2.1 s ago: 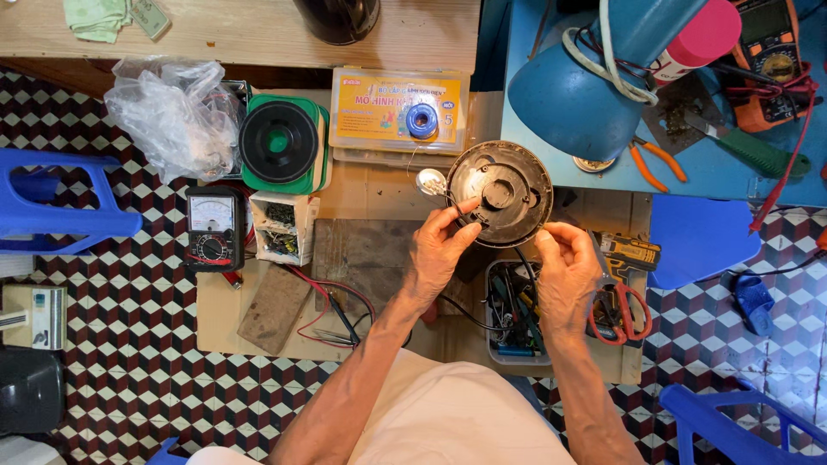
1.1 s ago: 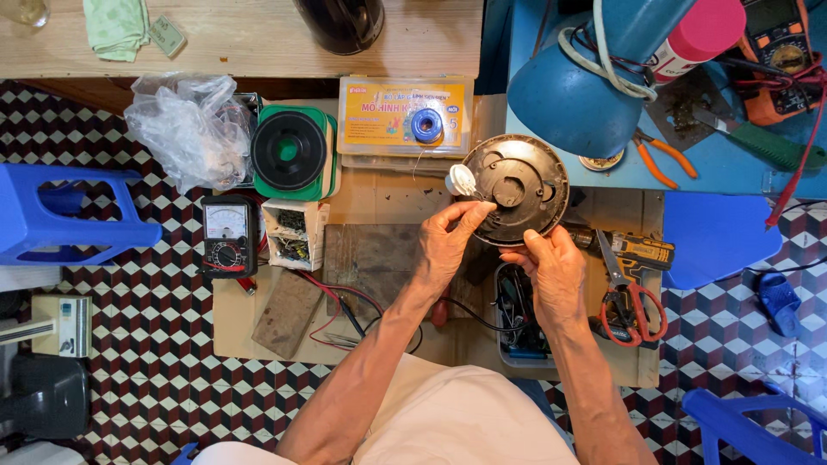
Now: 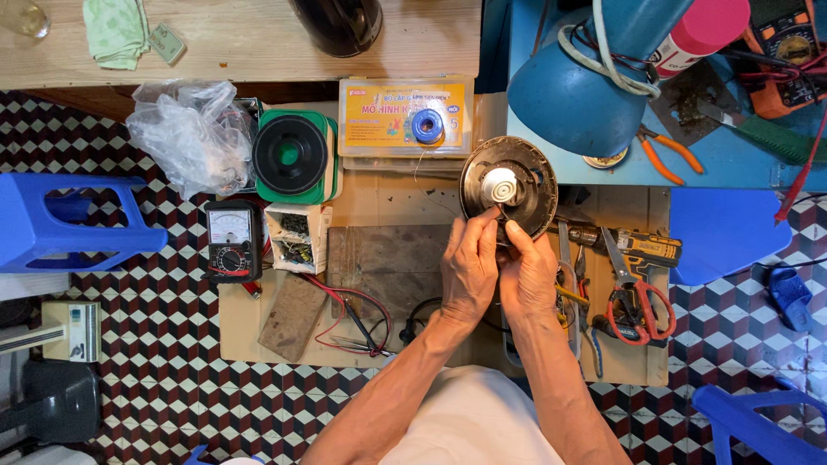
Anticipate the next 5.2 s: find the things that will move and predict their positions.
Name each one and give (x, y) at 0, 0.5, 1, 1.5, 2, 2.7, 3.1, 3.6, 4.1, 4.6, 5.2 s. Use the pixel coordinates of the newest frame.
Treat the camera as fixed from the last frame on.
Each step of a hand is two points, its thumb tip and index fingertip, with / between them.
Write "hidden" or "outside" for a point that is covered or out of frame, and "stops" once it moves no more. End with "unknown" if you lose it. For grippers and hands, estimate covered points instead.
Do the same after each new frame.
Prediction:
round black kettle base with cord: (508, 189) (509, 202) (496, 223) (494, 234) (501, 238) (488, 223) (494, 227) (497, 217) stops
small white round kettle connector: (500, 186) (476, 217) (482, 210) (480, 216) (483, 225) (461, 199) (475, 199) (482, 191) (476, 205) (488, 195) (463, 208)
left hand: (490, 226)/(494, 212) (488, 238)/(466, 196) (484, 228)/(491, 182) (486, 233)/(484, 201) (491, 240)/(480, 215) (475, 206)/(458, 187) (491, 225)/(472, 178) (482, 218)/(479, 196) (473, 207)/(479, 198) (475, 207)/(477, 193) (469, 213)/(471, 195)
right hand: (514, 227)/(516, 211) (524, 237)/(527, 215) (522, 240)/(515, 222) (528, 230)/(517, 215) (549, 213)/(539, 192) (516, 230)/(519, 216) (528, 230)/(531, 220) (525, 238)/(528, 228) (520, 245)/(522, 233) (525, 239)/(528, 230) (512, 240)/(514, 226)

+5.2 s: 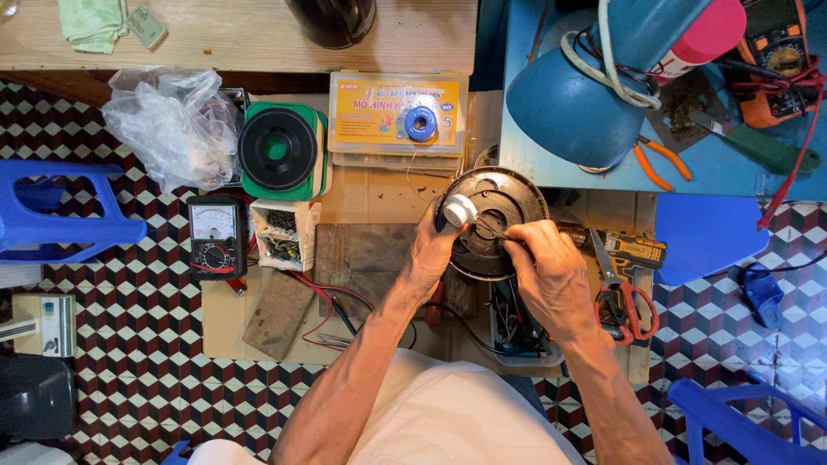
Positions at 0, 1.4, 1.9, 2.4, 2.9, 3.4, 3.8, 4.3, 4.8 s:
round black kettle base with cord: (492, 223) (491, 216) (497, 226) (494, 210) (503, 195) (514, 189) (571, 241) (540, 175) (543, 175)
small white round kettle connector: (459, 211) (462, 235) (520, 226) (549, 210) (501, 202) (513, 187) (575, 252) (526, 163) (525, 166)
left hand: (466, 217)/(467, 197) (470, 208)/(468, 201) (476, 229)/(472, 208) (475, 232)/(478, 217) (473, 204)/(482, 186) (512, 193)/(478, 134) (574, 251)/(565, 185) (531, 178)/(527, 143) (532, 170)/(534, 150)
right hand: (510, 247)/(511, 234) (490, 266)/(496, 238) (525, 255)/(528, 248) (541, 239)/(539, 224) (522, 224)/(521, 223) (534, 219)/(533, 220) (569, 276)/(564, 272) (518, 194)/(514, 190) (573, 200)/(568, 195)

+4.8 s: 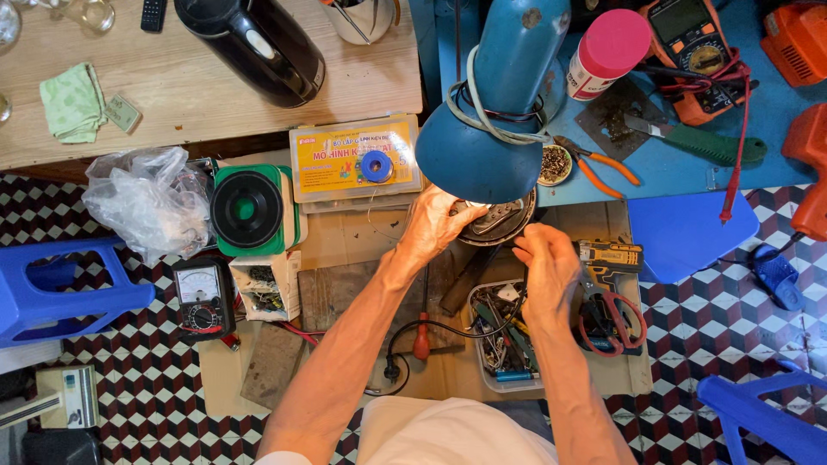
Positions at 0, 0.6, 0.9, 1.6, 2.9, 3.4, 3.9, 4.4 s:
round black kettle base with cord: (494, 212) (494, 221) (494, 222) (492, 226) (488, 226) (486, 230) (485, 231) (493, 225)
right hand: (530, 230)/(527, 224) (532, 209)/(534, 204) (532, 209)/(534, 204) (532, 206)/(532, 203) (524, 223)/(526, 211) (492, 236)/(495, 221) (494, 239)/(502, 229) (547, 233)/(553, 222)

